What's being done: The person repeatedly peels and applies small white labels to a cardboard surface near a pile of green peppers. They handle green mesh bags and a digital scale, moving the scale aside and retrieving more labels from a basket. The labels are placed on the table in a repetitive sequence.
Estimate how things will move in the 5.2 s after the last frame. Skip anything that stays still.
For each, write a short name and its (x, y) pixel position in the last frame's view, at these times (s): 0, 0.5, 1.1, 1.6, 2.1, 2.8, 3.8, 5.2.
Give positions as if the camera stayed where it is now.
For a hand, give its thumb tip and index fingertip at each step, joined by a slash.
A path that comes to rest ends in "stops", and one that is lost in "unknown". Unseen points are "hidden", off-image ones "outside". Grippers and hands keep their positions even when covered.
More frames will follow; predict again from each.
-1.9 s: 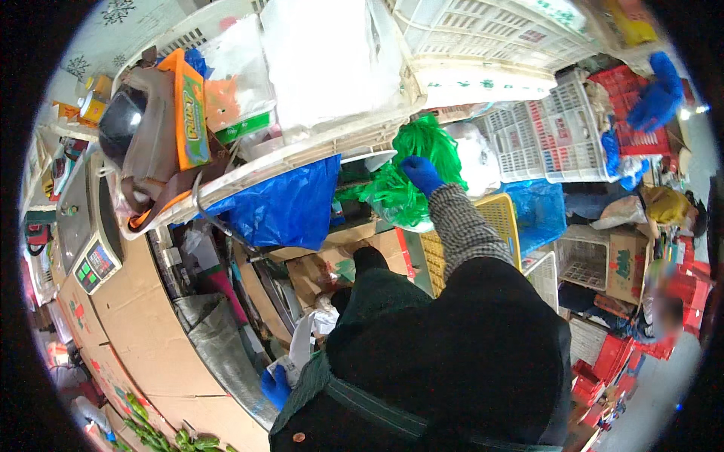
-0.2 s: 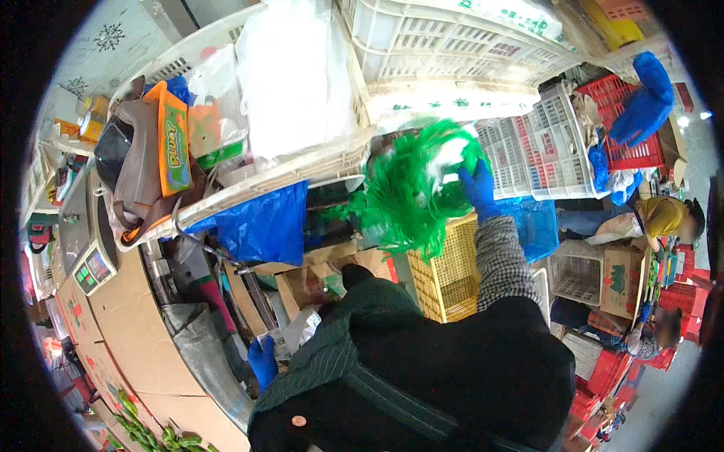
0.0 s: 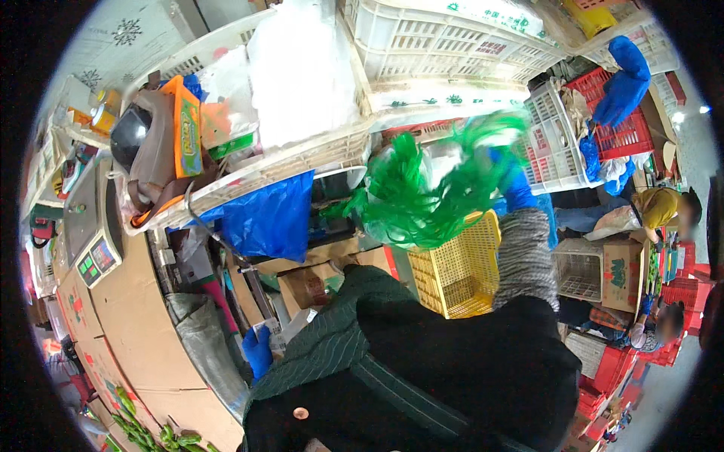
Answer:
bundle of green mesh bags with white tags: (475, 164) (467, 171) (204, 353) (239, 434) outside outside outside outside
strip of white printed labels: (292, 329) (242, 337) (273, 377) (282, 415) outside outside outside outside
left hand: (266, 328)/(268, 325) (236, 339)/(238, 335) (247, 348)/(238, 333) (250, 421)/(240, 413) outside outside outside outside
right hand: (483, 158)/(477, 152) (469, 126)/(471, 109) (215, 353)/(196, 340) (263, 415)/(241, 428) (256, 337)/(256, 335) outside outside outside

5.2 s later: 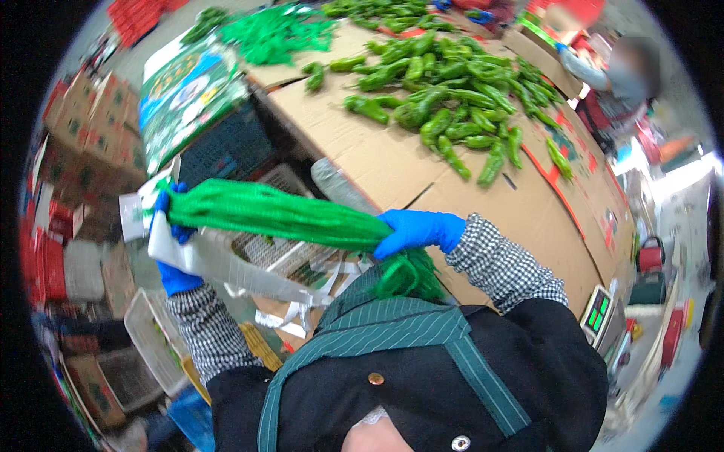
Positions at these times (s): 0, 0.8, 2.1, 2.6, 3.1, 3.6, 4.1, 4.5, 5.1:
bundle of green mesh bags with white tags: (288, 215) (511, 206) (525, 199) stops
strip of white printed labels: (215, 262) (367, 214) (375, 309) (385, 285) (405, 283) (413, 272) (422, 266) (418, 266) (423, 274)
green mesh bag with white tag: hidden hidden hidden hidden hidden (441, 208) (438, 247) (435, 247) (432, 248)
left hand: (158, 198)/(168, 188) (393, 169)/(401, 172) (368, 306)/(373, 294) (377, 274)/(382, 263) (399, 272)/(404, 263) (407, 256)/(406, 258) (431, 255)/(415, 250) (426, 257)/(415, 255) (430, 264)/(421, 256)
right hand: (377, 259)/(366, 249) (542, 242)/(546, 227) (460, 235)/(458, 222) (439, 232)/(438, 219) (432, 200)/(432, 197) (449, 207)/(444, 207) (446, 254)/(437, 246) (443, 251)/(434, 245) (441, 256)/(434, 253)

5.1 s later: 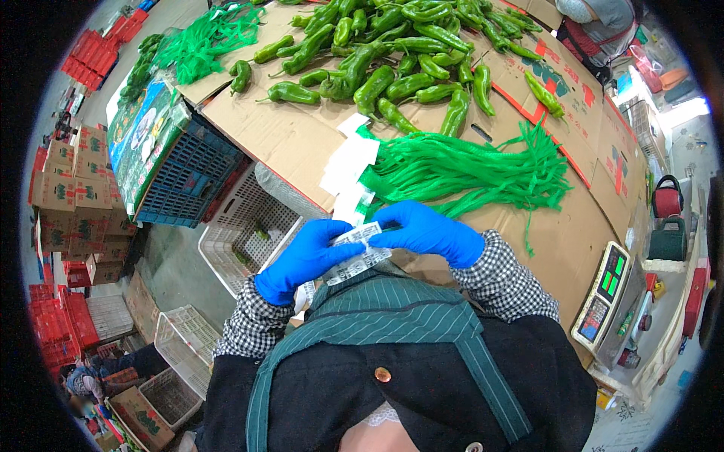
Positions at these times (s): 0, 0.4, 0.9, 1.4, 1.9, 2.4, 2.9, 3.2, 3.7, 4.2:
strip of white printed labels: (358, 260) (367, 263) (326, 264) (328, 261) (330, 267) (364, 257) (365, 256) (365, 256) (360, 257) (331, 263)
green mesh bag with white tag: (369, 231) (375, 227) (444, 242) (460, 284) hidden hidden hidden hidden hidden hidden
green mesh bag with white tag: hidden hidden (381, 219) (381, 219) (384, 221) (388, 235) (386, 236) (387, 236) (384, 236) (375, 234)
left hand: (361, 251)/(358, 241) (371, 256)/(376, 249) (327, 255)/(334, 237) (327, 254)/(335, 241) (329, 260)/(340, 242) (372, 251)/(360, 245) (370, 252)/(355, 242) (370, 254)/(354, 244) (366, 250)/(355, 244) (336, 266)/(342, 252)
right hand: (372, 241)/(372, 236) (374, 240)/(368, 224) (439, 256)/(430, 254) (456, 269)/(453, 263) (388, 228)/(387, 225) (386, 245)/(382, 240) (389, 246)/(377, 238) (388, 244)/(375, 237) (379, 247)/(371, 243) (380, 233)/(375, 228)

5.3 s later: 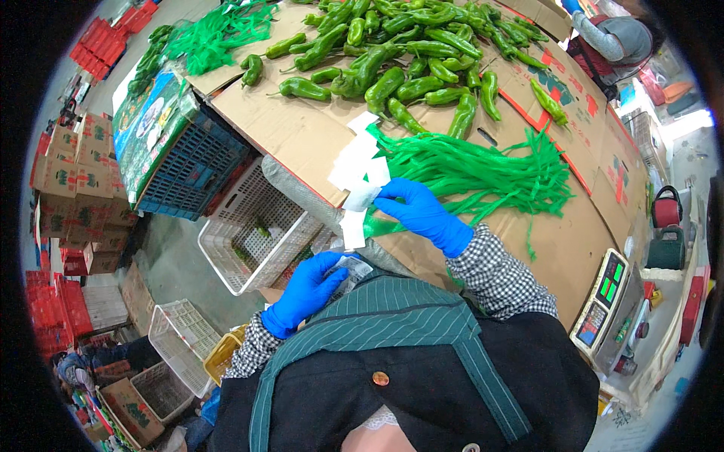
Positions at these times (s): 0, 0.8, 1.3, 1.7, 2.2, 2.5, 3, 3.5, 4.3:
strip of white printed labels: (351, 272) (356, 246) (358, 247) (359, 249) (357, 253) (332, 260) (324, 271) (332, 287) (355, 257)
green mesh bag with white tag: (366, 198) (377, 222) (379, 224) (379, 224) (372, 231) (385, 227) (474, 280) hidden hidden
green mesh bag with white tag: hidden hidden hidden hidden hidden hidden hidden (358, 216) (376, 231)
left hand: (344, 273)/(348, 259) (359, 240)/(345, 238) (360, 240)/(350, 239) (363, 240)/(354, 239) (361, 241)/(352, 239) (346, 257)/(351, 246) (329, 262)/(334, 252) (332, 281)/(332, 279) (356, 250)/(348, 247)
right hand: (378, 206)/(374, 198) (384, 232)/(375, 224) (386, 232)/(377, 224) (385, 235)/(375, 227) (375, 248)/(370, 238) (386, 227)/(385, 224) (484, 284)/(475, 274) (370, 232)/(371, 224) (382, 242)/(375, 231)

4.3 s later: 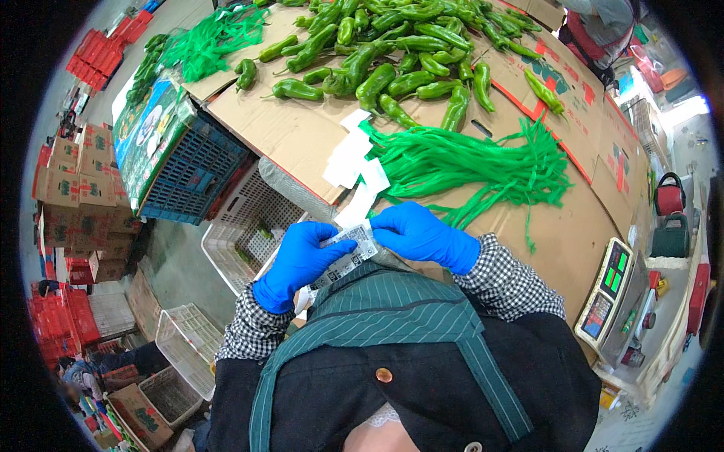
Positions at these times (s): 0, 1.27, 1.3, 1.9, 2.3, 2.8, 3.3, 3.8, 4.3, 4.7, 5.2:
strip of white printed labels: (351, 253) (359, 260) (362, 259) (343, 274) (340, 261) (353, 251) (359, 254) (339, 258) (307, 253) (331, 260) (364, 227)
green mesh bag with white tag: hidden hidden hidden (360, 217) (370, 217) (368, 226) (367, 229) (424, 229) hidden hidden hidden
green mesh bag with white tag: hidden hidden hidden hidden hidden hidden hidden hidden (378, 178) (380, 172) (386, 202)
left hand: (351, 246)/(343, 243) (357, 252)/(361, 243) (366, 252)/(370, 244) (340, 283)/(354, 269) (341, 250)/(336, 252) (361, 240)/(352, 239) (361, 243)/(359, 237) (343, 249)/(346, 241) (307, 241)/(314, 226) (332, 249)/(342, 235) (360, 213)/(368, 205)
right hand: (377, 237)/(370, 227) (375, 234)/(372, 223) (371, 237)/(368, 224) (372, 223)/(371, 207) (386, 219)/(376, 209) (378, 236)/(370, 225) (369, 239)/(364, 230) (412, 227)/(411, 222) (399, 214)/(398, 202) (375, 183)/(381, 168) (381, 206)/(378, 207)

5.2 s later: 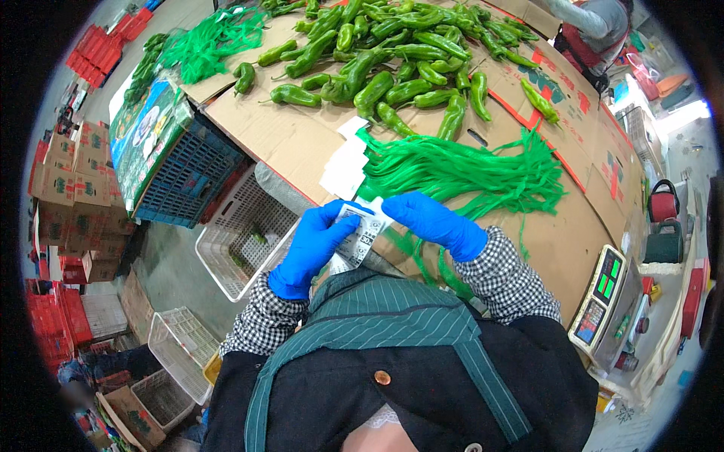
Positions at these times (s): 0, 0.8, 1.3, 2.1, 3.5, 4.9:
strip of white printed labels: (360, 235) (354, 253) (355, 257) (319, 261) (338, 241) (346, 245)
green mesh bag with white tag: (382, 210) (374, 229) (366, 234) (466, 278) hidden hidden
green mesh bag with white tag: hidden hidden hidden hidden (362, 198) (366, 218)
left hand: (356, 221)/(364, 213) (363, 246)/(358, 236) (363, 245)/(357, 241) (319, 255)/(325, 240) (340, 224)/(334, 225) (356, 231)/(349, 228)
right hand: (378, 214)/(373, 215) (379, 244)/(371, 235) (373, 251)/(367, 241) (452, 269)/(446, 261) (372, 208)/(361, 199) (370, 234)/(362, 220)

